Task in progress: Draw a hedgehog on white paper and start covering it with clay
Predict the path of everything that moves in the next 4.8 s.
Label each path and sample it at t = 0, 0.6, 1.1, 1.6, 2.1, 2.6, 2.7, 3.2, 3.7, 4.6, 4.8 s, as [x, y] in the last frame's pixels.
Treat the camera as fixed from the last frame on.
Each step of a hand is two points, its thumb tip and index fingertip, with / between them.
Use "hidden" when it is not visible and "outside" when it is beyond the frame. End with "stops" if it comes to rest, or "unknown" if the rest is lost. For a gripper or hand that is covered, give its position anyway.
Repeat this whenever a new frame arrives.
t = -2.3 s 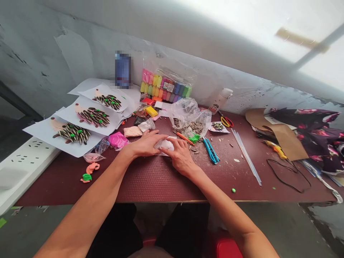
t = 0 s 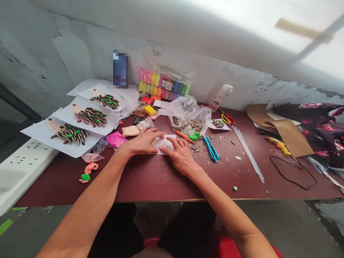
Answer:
left hand: [156, 150]/[166, 136] [155, 150]/[166, 135] [155, 150]/[166, 135] [156, 150]/[166, 136] [156, 151]/[166, 135] [156, 150]/[166, 136] [156, 151]/[166, 135] [157, 150]/[168, 135] [173, 140]/[173, 138] [171, 135]/[168, 140] [171, 134]/[167, 140]
right hand: [167, 152]/[159, 148] [169, 150]/[161, 145] [173, 149]/[164, 144] [171, 152]/[161, 148] [174, 148]/[165, 144] [176, 147]/[167, 145] [174, 148]/[166, 146] [178, 148]/[166, 141] [177, 149]/[165, 134] [174, 148]/[164, 137] [174, 149]/[163, 136]

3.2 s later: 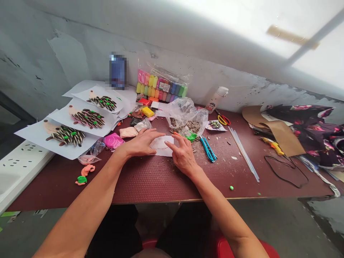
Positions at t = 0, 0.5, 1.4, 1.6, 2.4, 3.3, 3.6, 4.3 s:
left hand: [155, 151]/[165, 136] [170, 141]/[170, 139] [169, 136]/[165, 141] [168, 135]/[164, 141] [166, 129]/[157, 131] [167, 128]/[161, 140] [150, 129]/[156, 125] [153, 147]/[163, 132]
right hand: [175, 149]/[164, 142] [174, 150]/[163, 135] [171, 149]/[161, 138] [171, 150]/[160, 138] [173, 140]/[172, 142] [161, 132]/[161, 136] [164, 135]/[162, 137] [161, 138]/[159, 139]

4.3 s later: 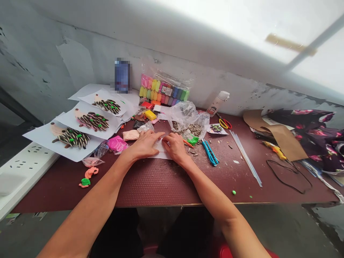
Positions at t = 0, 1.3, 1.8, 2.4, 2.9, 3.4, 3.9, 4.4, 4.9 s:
right hand: [163, 141]/[161, 142] [168, 143]/[160, 140] [168, 144]/[160, 142] [166, 145]/[160, 144] [166, 146]/[157, 142] [164, 145]/[156, 144] [163, 145]/[154, 142] [167, 144]/[157, 140] [166, 145]/[157, 143]

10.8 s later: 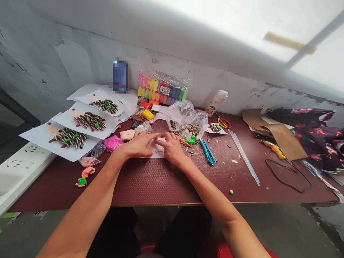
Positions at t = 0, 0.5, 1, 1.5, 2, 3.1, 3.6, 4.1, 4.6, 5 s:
right hand: [162, 144]/[152, 140] [161, 145]/[152, 142] [166, 147]/[156, 143] [168, 148]/[160, 144] [164, 150]/[156, 147] [172, 145]/[163, 142] [167, 149]/[162, 145] [161, 150]/[158, 146] [158, 150]/[157, 145] [159, 148]/[158, 143]

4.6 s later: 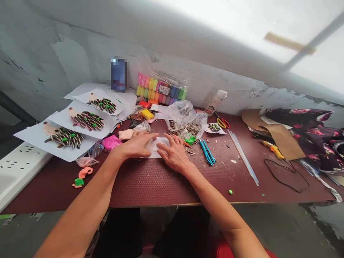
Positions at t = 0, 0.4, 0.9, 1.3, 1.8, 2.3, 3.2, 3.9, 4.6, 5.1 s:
right hand: [157, 150]/[156, 145] [158, 148]/[157, 143] [156, 151]/[155, 145] [159, 149]/[157, 144] [157, 156]/[155, 151] [155, 159]/[152, 153] [165, 147]/[164, 141] [160, 157]/[158, 152] stops

